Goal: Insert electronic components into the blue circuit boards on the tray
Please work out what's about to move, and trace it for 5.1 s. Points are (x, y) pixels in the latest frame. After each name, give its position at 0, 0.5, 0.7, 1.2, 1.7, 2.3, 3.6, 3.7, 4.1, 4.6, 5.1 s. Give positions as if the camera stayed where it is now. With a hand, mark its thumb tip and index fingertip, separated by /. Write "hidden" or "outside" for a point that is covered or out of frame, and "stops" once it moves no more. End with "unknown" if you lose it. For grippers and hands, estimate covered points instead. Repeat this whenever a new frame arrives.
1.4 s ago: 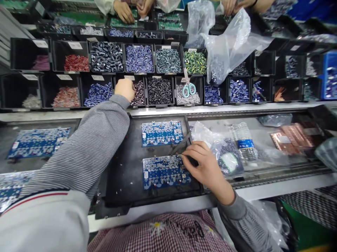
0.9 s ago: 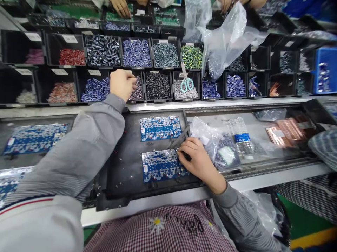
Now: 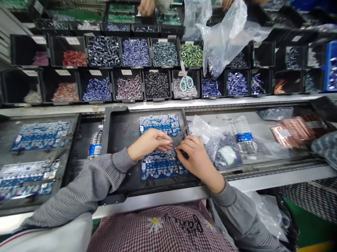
left hand: (171, 143)/(174, 143) (171, 142)/(174, 140) (170, 143)/(174, 141) (170, 143)/(173, 138) (169, 144)/(172, 137) (171, 145)/(173, 139) (152, 74)/(154, 74) (154, 75)/(157, 76) (191, 149)/(192, 151) (184, 147)/(186, 145) (179, 146)/(180, 144)
right hand: (178, 150)/(177, 153) (178, 150)/(177, 152) (177, 151)/(176, 154) (177, 152)/(177, 156) (177, 152)/(176, 156) (177, 151)/(175, 151) (190, 148)/(182, 143) (196, 145)/(189, 141) (194, 147)/(187, 142) (192, 150)/(185, 150) (190, 149)/(183, 150)

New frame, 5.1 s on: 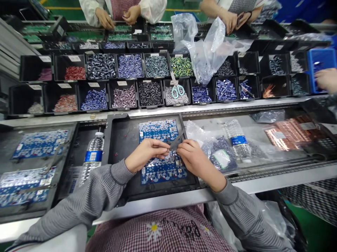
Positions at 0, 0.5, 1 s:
small black capacitor: (175, 149) (171, 143) hidden
left hand: (169, 151)/(171, 148) (170, 140)/(172, 134) (127, 64)/(128, 63)
right hand: (181, 154)/(175, 155) (176, 146)/(170, 144) (179, 123)/(175, 124)

